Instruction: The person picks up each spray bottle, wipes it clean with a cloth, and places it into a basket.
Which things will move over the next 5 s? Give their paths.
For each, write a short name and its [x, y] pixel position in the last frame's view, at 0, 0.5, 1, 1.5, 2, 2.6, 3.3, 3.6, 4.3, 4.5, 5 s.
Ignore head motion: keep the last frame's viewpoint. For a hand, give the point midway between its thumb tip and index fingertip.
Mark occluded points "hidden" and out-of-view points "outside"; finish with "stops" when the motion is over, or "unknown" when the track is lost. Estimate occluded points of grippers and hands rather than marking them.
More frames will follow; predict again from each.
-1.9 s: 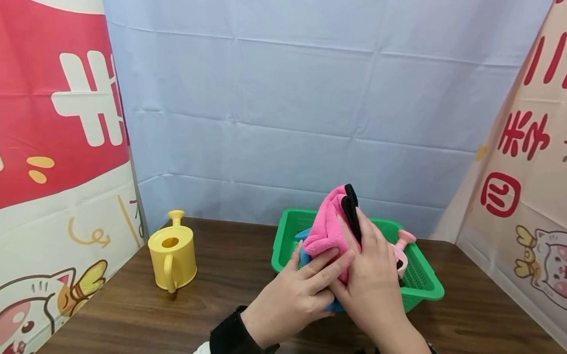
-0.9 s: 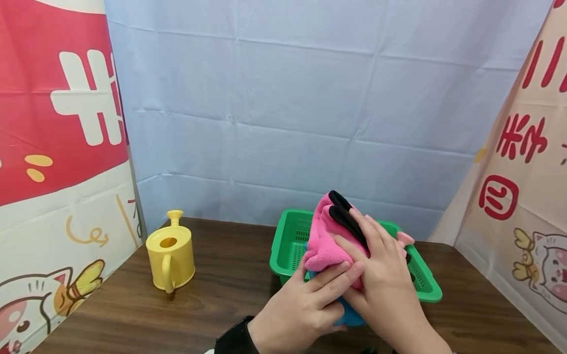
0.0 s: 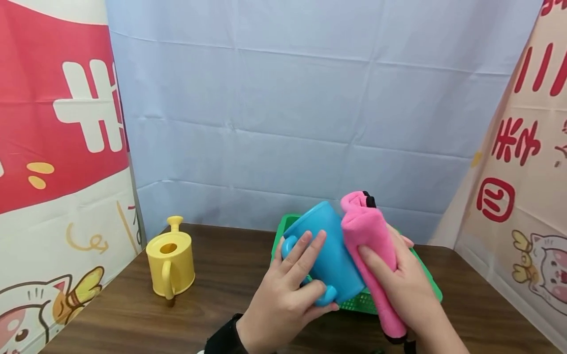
blue watering can: [326, 253] [322, 247] [323, 239] [302, 231] [321, 242] [317, 227] [322, 222] [343, 240] [323, 218] [317, 220] [342, 253]
pink cloth: [370, 251] [373, 236] [356, 237] [335, 239] [353, 228] [372, 230] [379, 234] [401, 221] [357, 265] [368, 244] [423, 226]
left hand: [334, 303] [323, 280] [306, 262] [320, 273] [311, 263] [289, 243] [294, 248] [306, 259] [299, 254] [301, 252] [306, 279]
right hand: [368, 236] [378, 228] unknown

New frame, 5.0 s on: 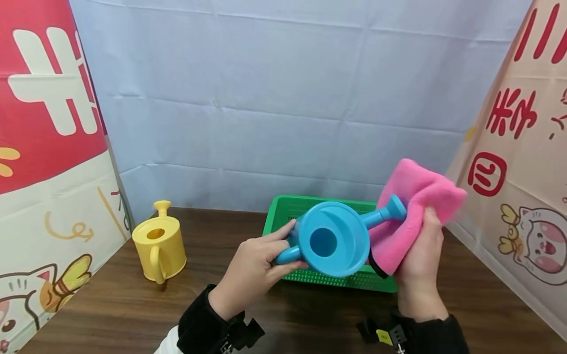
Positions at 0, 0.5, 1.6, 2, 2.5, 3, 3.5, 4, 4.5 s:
blue watering can: [332, 239] [321, 242] [327, 253] [333, 267] [346, 259] [329, 216] [341, 229] [340, 237] [360, 216]
pink cloth: [415, 208] [401, 221] [405, 222] [417, 228] [437, 220] [458, 212] [451, 211] [397, 223] [372, 233]
left hand: [295, 266] [289, 274] [294, 277] [296, 281] [304, 275] [315, 245] [326, 249] [321, 256] [231, 226]
right hand: [421, 200] [402, 208] [404, 212] [419, 213] unknown

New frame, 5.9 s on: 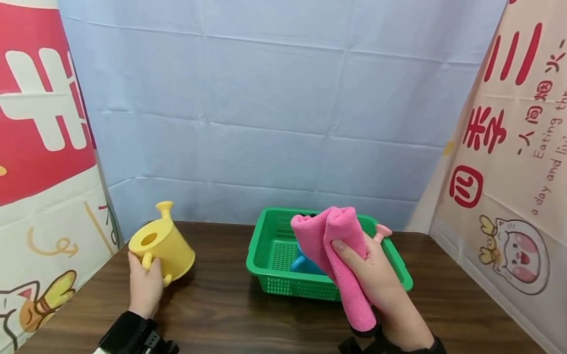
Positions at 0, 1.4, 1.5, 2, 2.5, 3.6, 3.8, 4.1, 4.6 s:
yellow watering can: [163, 251] [278, 250] [281, 255] [270, 248] [270, 243] [260, 239] [264, 240] [286, 263] [263, 240]
pink cloth: [337, 251] [306, 250] [317, 250] [298, 243] [292, 242] [277, 239] [283, 242] [323, 249] [282, 241]
left hand: [151, 248] [268, 246] [271, 249] [267, 250] [272, 258] [270, 248] [269, 252] [275, 259] [273, 254]
right hand: [340, 239] [307, 233] [316, 231] [303, 238] [298, 245] [284, 247] [291, 244] [325, 229] [290, 244]

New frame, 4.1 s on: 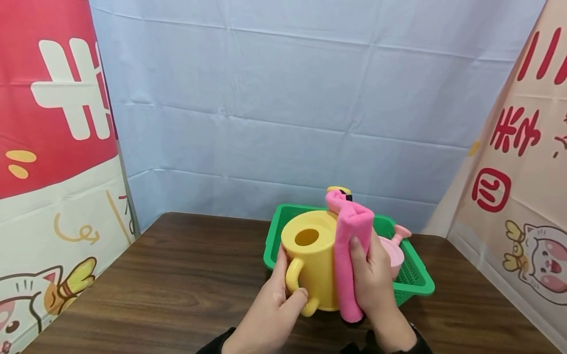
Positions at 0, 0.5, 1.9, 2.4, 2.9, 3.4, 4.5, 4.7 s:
yellow watering can: [312, 261] [288, 236] [306, 256] [289, 239] [305, 254] [290, 238] [284, 238] [282, 235]
pink cloth: [351, 248] [312, 238] [343, 244] [319, 240] [347, 245] [318, 239] [312, 238] [304, 237]
left hand: [302, 256] [300, 251] [300, 258] [290, 251] [296, 259] [288, 250] [292, 247] [294, 246]
right hand: [353, 228] [320, 242] [348, 229] [329, 242] [347, 234] [323, 244] [320, 241] [313, 246]

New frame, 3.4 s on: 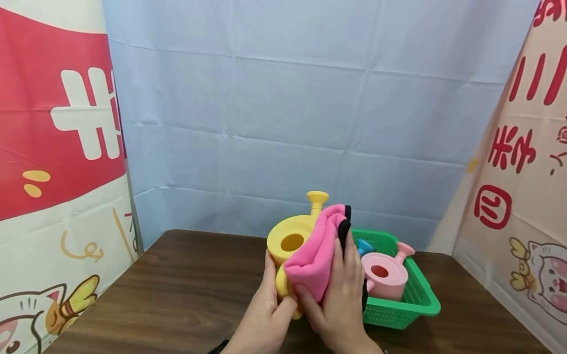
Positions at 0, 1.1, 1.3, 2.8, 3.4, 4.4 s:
yellow watering can: [291, 252] [286, 252] [284, 249] [313, 269] [289, 246] [279, 252]
pink cloth: [319, 253] [313, 251] [305, 250] [355, 252] [312, 256] [317, 251]
left hand: [290, 264] [294, 261] [296, 260] [300, 268] [294, 247] [310, 271]
right hand: [324, 257] [321, 255] [314, 260] [355, 249] [318, 268] [327, 257]

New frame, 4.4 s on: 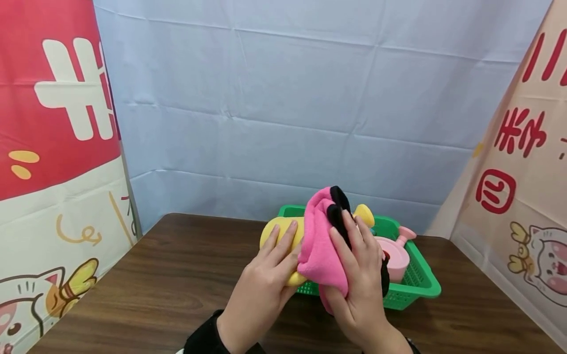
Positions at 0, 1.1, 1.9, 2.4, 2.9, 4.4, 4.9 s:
yellow watering can: [285, 241] [283, 236] [310, 255] [305, 259] [319, 279] [309, 293] [308, 288]
pink cloth: [326, 241] [323, 248] [363, 252] [354, 256] [354, 268] [337, 261] [321, 260]
left hand: [318, 260] [325, 269] [317, 285] [320, 293] [334, 319] [382, 350] [370, 339]
right hand: [337, 248] [333, 255] [366, 236] [355, 235] [345, 248] [332, 255] [326, 272]

